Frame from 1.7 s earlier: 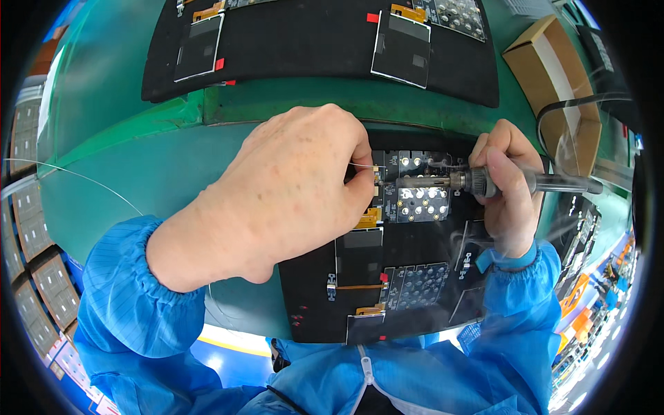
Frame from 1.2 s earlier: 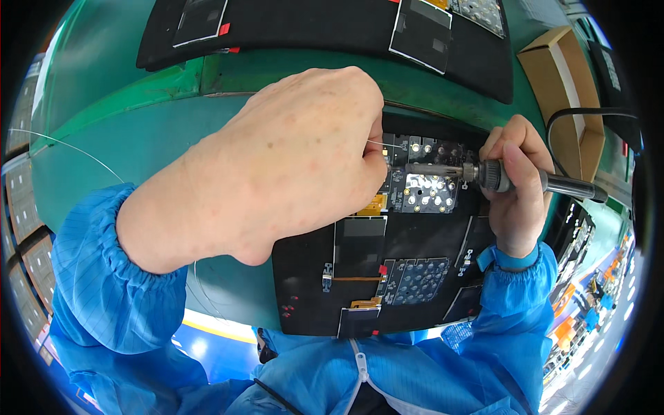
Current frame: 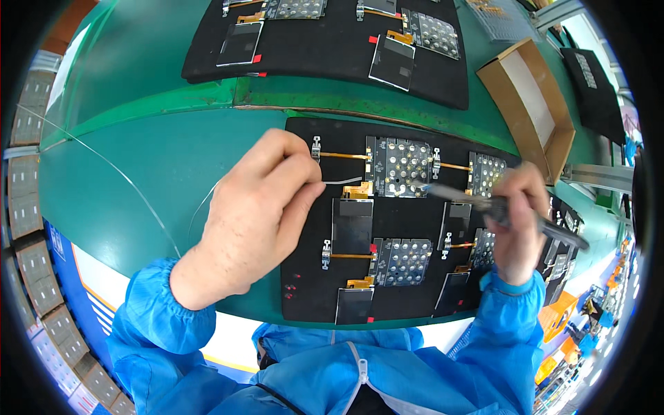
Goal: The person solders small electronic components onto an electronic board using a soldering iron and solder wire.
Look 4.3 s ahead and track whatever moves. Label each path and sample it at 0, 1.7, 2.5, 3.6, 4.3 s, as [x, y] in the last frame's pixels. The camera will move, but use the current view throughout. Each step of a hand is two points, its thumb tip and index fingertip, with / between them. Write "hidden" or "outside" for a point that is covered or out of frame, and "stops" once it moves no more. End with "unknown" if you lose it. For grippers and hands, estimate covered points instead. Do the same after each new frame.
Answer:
soldering iron: [498, 210] [460, 192] [458, 195] [505, 202] [473, 186]
solder wire: [174, 247] [208, 228] [197, 233] [193, 225] [208, 203]
left hand: [309, 187]/[311, 180] [353, 199]/[360, 188] [351, 204]/[354, 189] [334, 187]/[334, 176] [356, 180]/[360, 173]
right hand: [524, 197]/[511, 193] [465, 171]/[466, 185] [467, 174]/[465, 183] [523, 193]/[512, 192] [476, 167]/[478, 179]

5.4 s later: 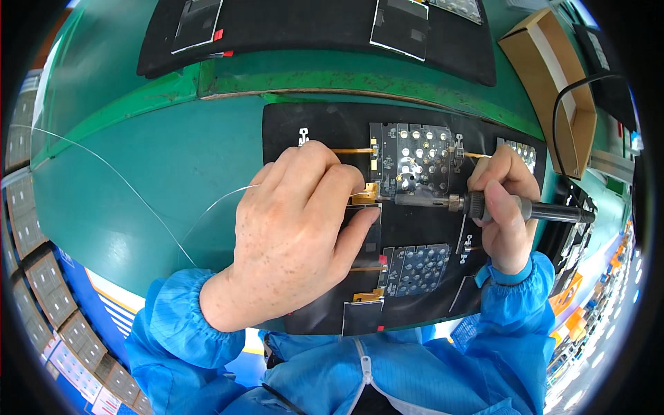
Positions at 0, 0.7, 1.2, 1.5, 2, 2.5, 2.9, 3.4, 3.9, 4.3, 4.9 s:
soldering iron: [480, 205] [596, 229] [484, 274] [474, 271] [470, 270] [472, 271] [468, 272] [524, 258] [570, 251] [480, 266] [474, 268]
solder wire: [178, 245] [159, 268] [187, 305] [190, 296] [195, 288] [201, 288] [200, 287] [193, 290] [197, 317] [205, 297] [208, 287]
left hand: [351, 209]/[349, 191] [287, 205]/[306, 193] [328, 274]/[333, 271] [335, 274]/[341, 277] [346, 268]/[354, 271] [353, 267]/[362, 270] [352, 267]/[362, 268] [339, 270]/[348, 275] [315, 281]/[322, 284] [345, 271]/[345, 276] [352, 269]/[351, 271]
right hand: [490, 186]/[490, 194] [599, 207]/[600, 199] [495, 271]/[493, 261] [482, 261]/[480, 261] [477, 260]/[478, 259] [482, 259]/[481, 259] [478, 263]/[479, 260] [552, 255]/[539, 241] [591, 257]/[579, 249] [504, 258]/[488, 251] [495, 261]/[483, 249]

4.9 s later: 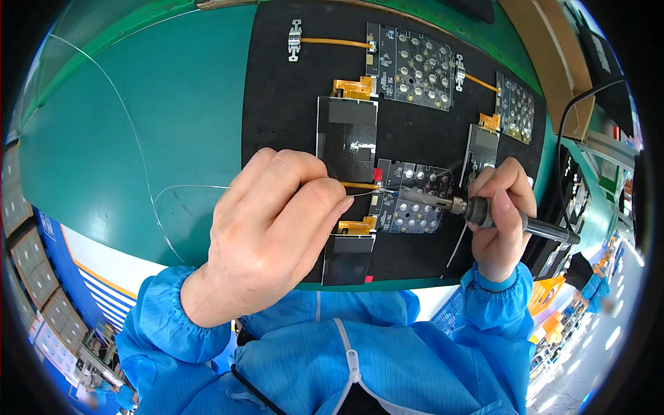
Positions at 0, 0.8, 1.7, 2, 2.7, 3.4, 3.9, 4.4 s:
soldering iron: [478, 211] [588, 163] [515, 224] stops
solder wire: [154, 202] [172, 157] [264, 218] [271, 213] [275, 207] [282, 204] [281, 209] [276, 211]
left hand: [331, 199]/[330, 195] [338, 218]/[347, 212] [399, 226]/[408, 223] [403, 222]/[412, 220] [411, 222]/[421, 220] [423, 223]/[435, 220] [426, 227]/[439, 209] [423, 227]/[439, 209]
right hand: [505, 197]/[486, 191] [590, 165]/[592, 163] [531, 215]/[519, 216] [527, 214]/[520, 216] [526, 216]/[519, 218] stops

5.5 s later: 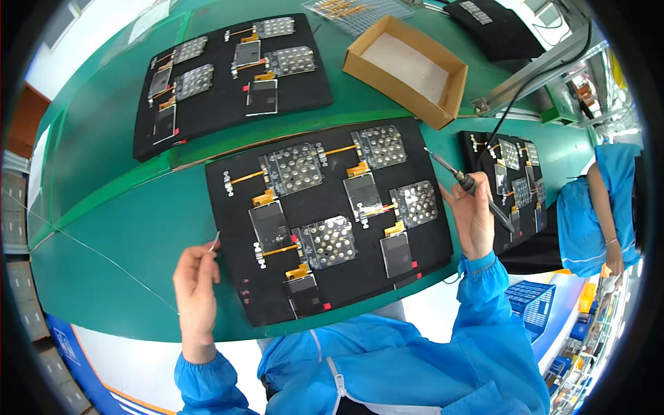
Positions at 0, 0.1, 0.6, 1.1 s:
soldering iron: [469, 185] [467, 187] [395, 174] [355, 169]
solder wire: [130, 275] [131, 274] [99, 213] [151, 202]
black foam tray with circuit boards: [332, 211] [327, 212] [266, 247] [266, 247]
left hand: [206, 255]/[212, 256] [208, 256]/[215, 258] [165, 244]/[163, 241] [250, 210]/[247, 204]
right hand: [487, 182]/[474, 182] [484, 187]/[470, 187] [408, 154]/[404, 163] [351, 149]/[364, 159]

